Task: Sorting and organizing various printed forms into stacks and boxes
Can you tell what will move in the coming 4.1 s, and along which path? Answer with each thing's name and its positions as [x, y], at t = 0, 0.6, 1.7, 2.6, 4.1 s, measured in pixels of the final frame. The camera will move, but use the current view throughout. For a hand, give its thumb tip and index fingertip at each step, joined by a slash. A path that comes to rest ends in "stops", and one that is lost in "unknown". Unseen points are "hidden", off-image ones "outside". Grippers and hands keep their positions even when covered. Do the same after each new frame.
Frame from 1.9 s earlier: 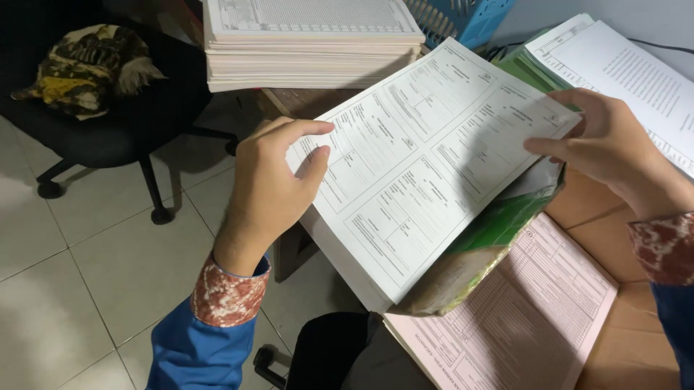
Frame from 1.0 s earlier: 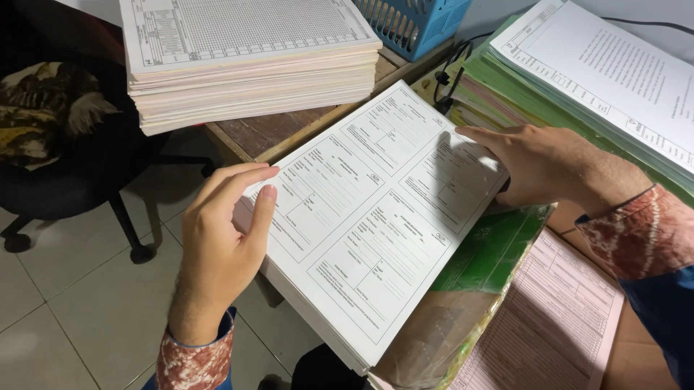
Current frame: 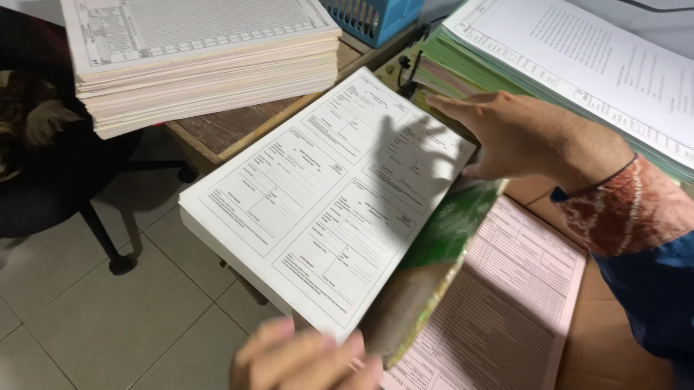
pink checklist form: [493, 303] [472, 298] hidden outside outside
left hand: [386, 372]/[375, 366] outside outside outside outside
right hand: [470, 177]/[427, 96] [626, 365]/[568, 290] unknown

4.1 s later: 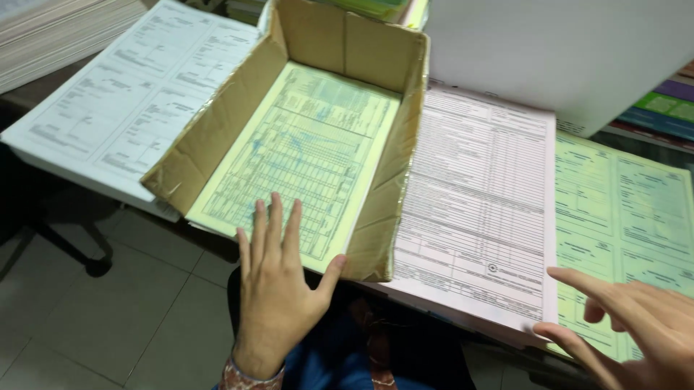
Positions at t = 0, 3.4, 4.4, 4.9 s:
yellow form with blue scribbles: [300, 163] outside [658, 259] [647, 259]
left hand: [341, 255]/[296, 197] outside [594, 383]/[642, 351] [583, 351]/[591, 322]
right hand: [539, 332]/[551, 268] outside outside outside

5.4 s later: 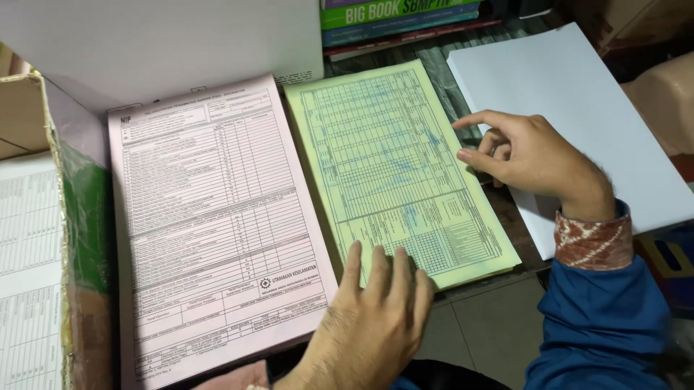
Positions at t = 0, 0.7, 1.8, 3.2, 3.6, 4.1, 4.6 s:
yellow form with blue scribbles: [398, 175] [419, 176] [194, 334] stops
white two-table form: [27, 271] hidden outside outside outside outside outside
left hand: [425, 315]/[421, 267] [500, 263]/[508, 248] outside unknown
right hand: [461, 159]/[452, 127] [463, 155]/[454, 125] [243, 224]/[246, 186] outside outside outside outside

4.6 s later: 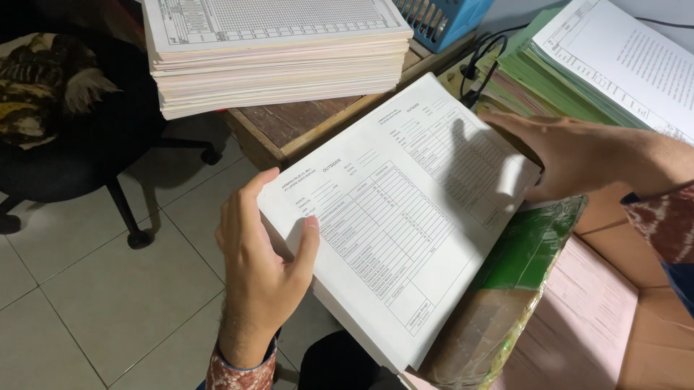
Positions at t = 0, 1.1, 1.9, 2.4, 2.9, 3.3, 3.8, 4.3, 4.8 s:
white two-table form: [403, 211] [404, 191] stops
pink form with faint sections: [569, 325] [569, 325] outside outside outside outside outside outside outside
left hand: [309, 225]/[276, 175] outside outside outside outside outside outside outside outside
right hand: [520, 195]/[478, 111] [636, 212]/[606, 108] outside outside outside outside outside outside outside

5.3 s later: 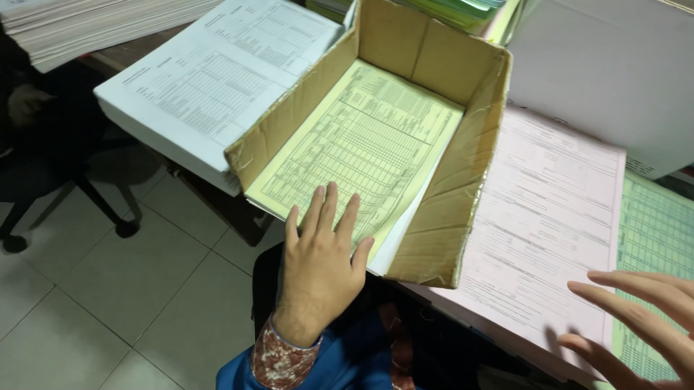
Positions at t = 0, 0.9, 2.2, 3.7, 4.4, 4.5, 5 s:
yellow grid form: [358, 157] [534, 276] outside [658, 310] [657, 311] [661, 312] [643, 311]
right hand: [564, 338]/[576, 284] outside outside outside outside outside outside

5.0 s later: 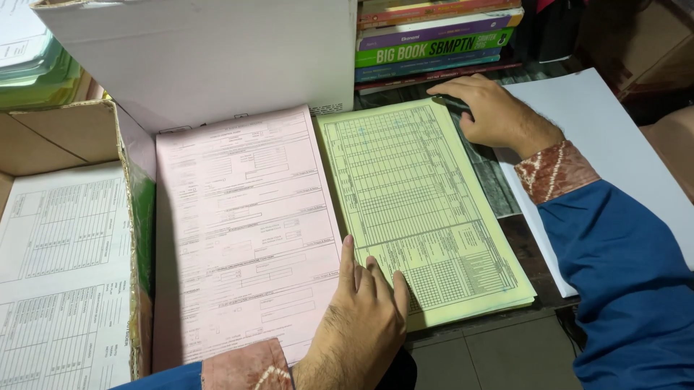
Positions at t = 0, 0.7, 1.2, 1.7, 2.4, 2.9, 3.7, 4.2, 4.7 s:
yellow grid form: [418, 211] [418, 211] [416, 210] [413, 206] [398, 195] [404, 198] [409, 193] stops
left hand: [406, 318]/[395, 275] [407, 317]/[393, 280] [399, 312]/[393, 274] [443, 345]/[438, 290] [525, 307]/[539, 285] [538, 317]/[556, 288] [461, 317]/[473, 297] outside [97, 384]/[29, 352]
right hand: [470, 113]/[428, 92] [457, 113]/[421, 96] [460, 108]/[427, 88] [465, 108]/[432, 88] [464, 111]/[427, 94] [465, 109]/[427, 92] [405, 161]/[403, 148] [406, 176]/[403, 165] unknown

